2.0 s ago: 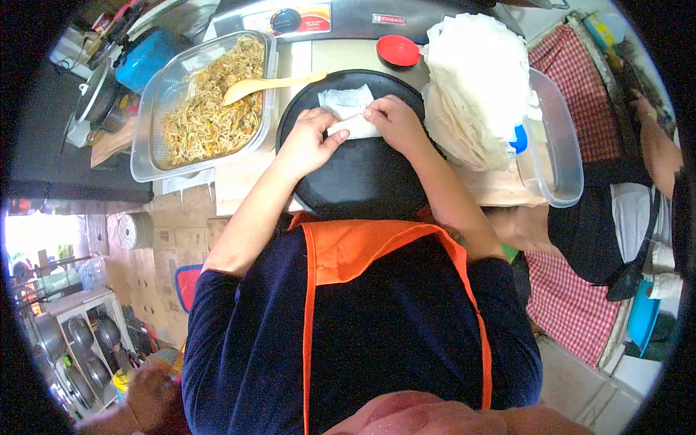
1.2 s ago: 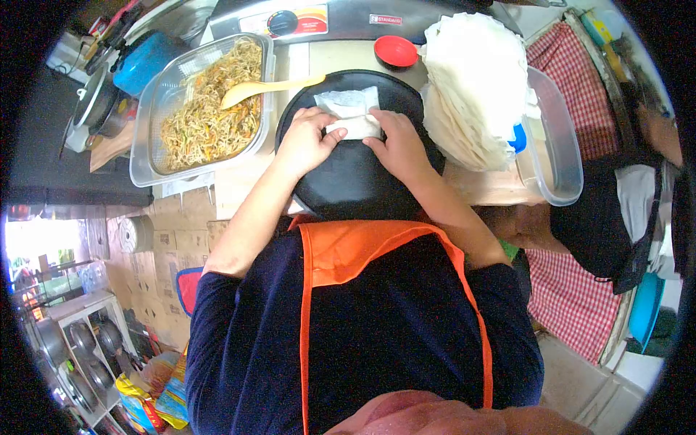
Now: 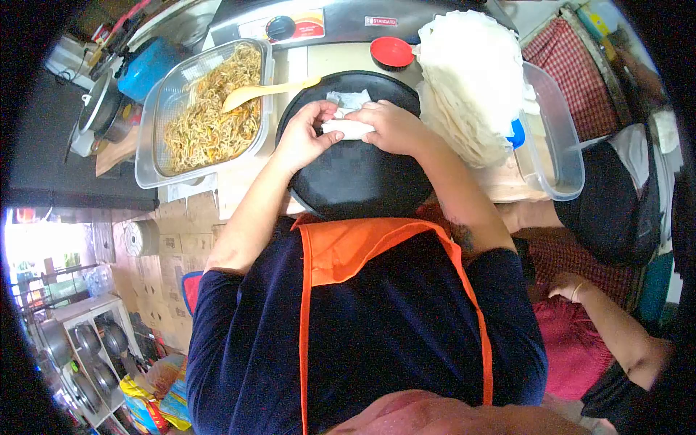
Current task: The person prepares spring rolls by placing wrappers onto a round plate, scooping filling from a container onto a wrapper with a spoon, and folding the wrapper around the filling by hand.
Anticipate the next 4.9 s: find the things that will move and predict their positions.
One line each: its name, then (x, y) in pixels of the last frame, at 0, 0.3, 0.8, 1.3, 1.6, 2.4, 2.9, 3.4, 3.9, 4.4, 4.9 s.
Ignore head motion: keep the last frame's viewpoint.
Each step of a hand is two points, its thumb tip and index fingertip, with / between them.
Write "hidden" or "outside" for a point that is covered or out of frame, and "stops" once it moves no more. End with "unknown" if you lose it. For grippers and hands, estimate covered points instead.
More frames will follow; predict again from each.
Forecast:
left hand: (340, 132)/(338, 116) (338, 123)/(339, 117) (335, 121)/(336, 118) (340, 126)/(340, 117) (337, 124)/(336, 115) (331, 113)/(329, 113) (337, 122)/(342, 113) (337, 112)/(334, 114) (338, 141)/(334, 116) (336, 132)/(333, 116) (333, 115)/(329, 110)
right hand: (368, 140)/(350, 117) (367, 133)/(363, 116) (362, 131)/(360, 116) (365, 135)/(354, 114) (359, 134)/(350, 119) (360, 128)/(349, 119) (361, 125)/(360, 107) (366, 119)/(365, 112) (369, 114)/(370, 114) (363, 115)/(356, 110) (354, 104)/(358, 104)

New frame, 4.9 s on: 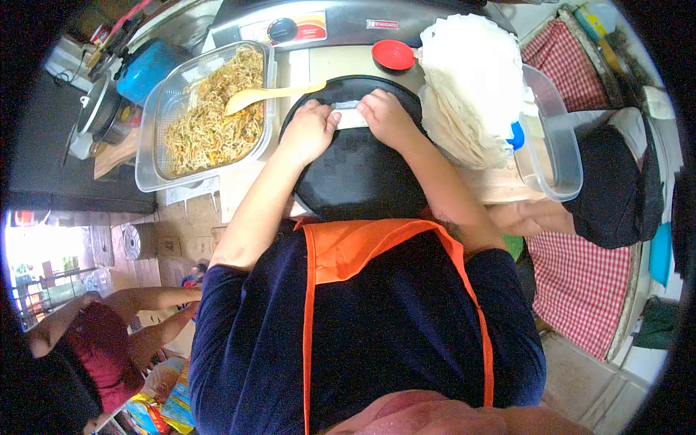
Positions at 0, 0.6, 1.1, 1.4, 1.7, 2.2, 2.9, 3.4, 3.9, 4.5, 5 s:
white spring roll: (349, 119) (355, 116) (351, 117) (352, 117) (355, 116) (355, 116) (347, 117) (344, 104) (347, 99) (446, 137) (528, 122)
left hand: (336, 118)/(332, 113) (340, 121)/(339, 112) (339, 125)/(339, 112) (338, 124)/(340, 111) (338, 122)/(340, 112) (338, 123)/(339, 112) (337, 119)/(340, 110) (334, 98)/(331, 89) (349, 116)/(349, 101) (411, 127)/(443, 154) (338, 133)/(362, 130)
right hand: (357, 108)/(361, 107) (366, 51)/(382, 49) (331, 90)/(333, 91) (341, 91)/(352, 91) (347, 72)/(363, 73) (342, 69)/(356, 73) (355, 113)/(349, 102) (353, 117)/(345, 94) (351, 92)/(349, 68) (464, 140)/(462, 99) (534, 118)/(531, 117)

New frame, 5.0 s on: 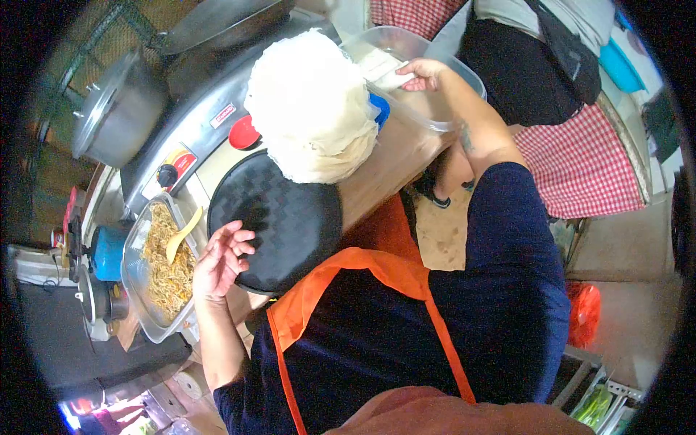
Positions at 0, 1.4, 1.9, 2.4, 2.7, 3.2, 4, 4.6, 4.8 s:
round thin wrapper: hidden hidden (304, 88) (225, 135) (250, 148) (270, 212) (273, 231) (275, 236) (277, 237)
torn thin wrapper: hidden hidden (291, 81) (190, 142) (203, 147) (237, 186) (243, 206) stops
left hand: (216, 243)/(238, 223) (229, 292)/(233, 284) (243, 274)/(245, 264) (218, 225)/(195, 181) (216, 204)/(193, 177) (229, 229)/(223, 215) (250, 252)/(239, 232) (255, 262)/(243, 250) (255, 262)/(241, 248)
right hand: (394, 71)/(394, 72) (301, 102)/(295, 87) (291, 59)/(289, 50) (177, 123)/(165, 121) (170, 126)/(160, 117) (223, 145)/(210, 128) (286, 233)/(262, 213) (268, 246)/(250, 232) (262, 250)/(253, 240)

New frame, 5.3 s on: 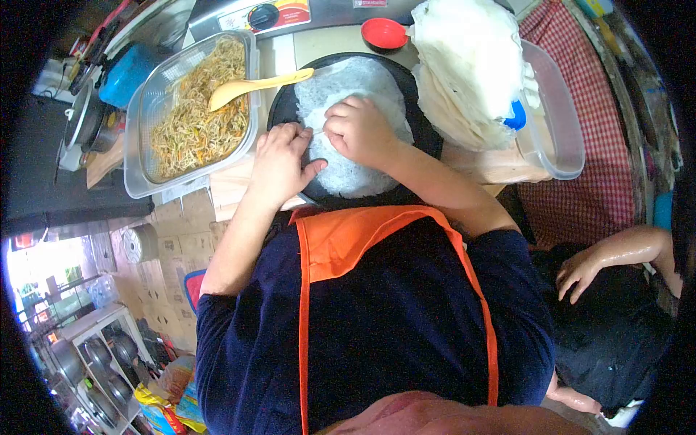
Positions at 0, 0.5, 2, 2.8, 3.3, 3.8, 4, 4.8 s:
round thin wrapper: (357, 150) (360, 143) (334, 93) (362, 79) stops
torn thin wrapper: (348, 94) (363, 58) (442, 73) (354, 132) (355, 92) (356, 90) (345, 113) (344, 121)
left hand: (320, 166)/(309, 131) (319, 165)/(331, 135) (373, 139)/(378, 110) (325, 112)/(335, 100) (335, 97)/(337, 77) (304, 112)/(321, 97) (325, 163)/(335, 154) (322, 175)/(326, 161)
right hand: (330, 136)/(331, 129) (373, 48)/(369, 48) (510, 46)/(481, 24) (381, 80)/(375, 70) (368, 81)/(363, 59) (404, 100)/(402, 91) (393, 148)/(395, 145) (395, 155)/(395, 152)

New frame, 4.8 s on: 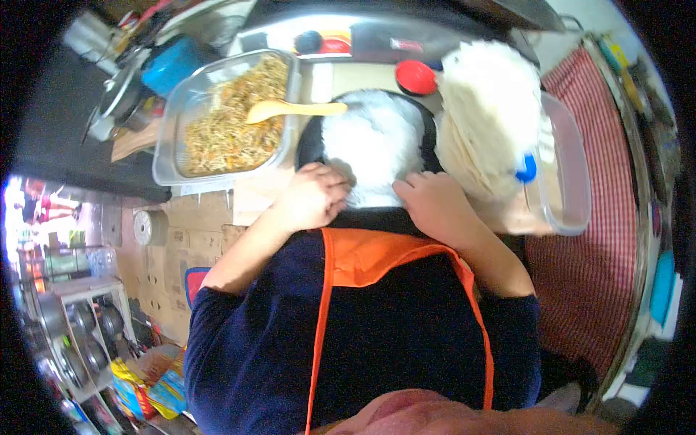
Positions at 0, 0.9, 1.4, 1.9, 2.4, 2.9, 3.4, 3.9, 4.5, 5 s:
yellow plastic spoon: (286, 108) (260, 110) (266, 101) (260, 102) (248, 129) (263, 102) (248, 111) (245, 112) (270, 116) (268, 112)
torn thin wrapper: (368, 156) (349, 168) stops
left hand: (339, 202)/(345, 190) (254, 144)/(207, 113) (257, 150)/(206, 115) (201, 159)/(163, 139) (190, 164)/(163, 140) (248, 189)/(211, 159) (243, 179)/(210, 156) (242, 181)/(207, 159) (242, 183)/(205, 161) (232, 180)/(212, 180)
right hand: (408, 195)/(408, 191) (282, 115)/(286, 112) (296, 102)/(297, 99) (275, 98)/(275, 98) (267, 111)/(263, 113) (276, 88)/(275, 88) (262, 104)/(261, 101) (260, 100)/(256, 98) (283, 98)/(285, 90) (270, 90)/(263, 91)

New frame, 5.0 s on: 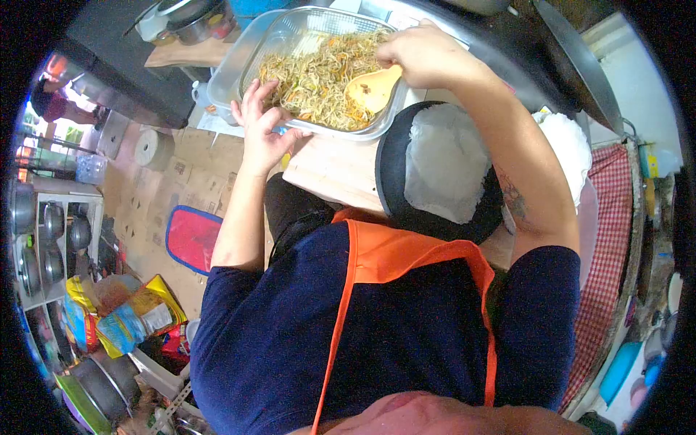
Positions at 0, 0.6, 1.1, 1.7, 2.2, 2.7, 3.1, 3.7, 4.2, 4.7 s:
yellow plastic spoon: (383, 84) (375, 82) (370, 44) (386, 17) (384, 39) (393, 67) (391, 61) (378, 79) (396, 71) (404, 53)
right hand: (402, 65)/(392, 62) (398, 73)/(384, 70) (412, 48)/(393, 40) (410, 25)/(406, 21) (412, 44)/(403, 38) (417, 59)/(409, 54) (412, 68)/(406, 62) (390, 87)/(391, 79) (405, 77)/(405, 72) (418, 57)/(416, 53)

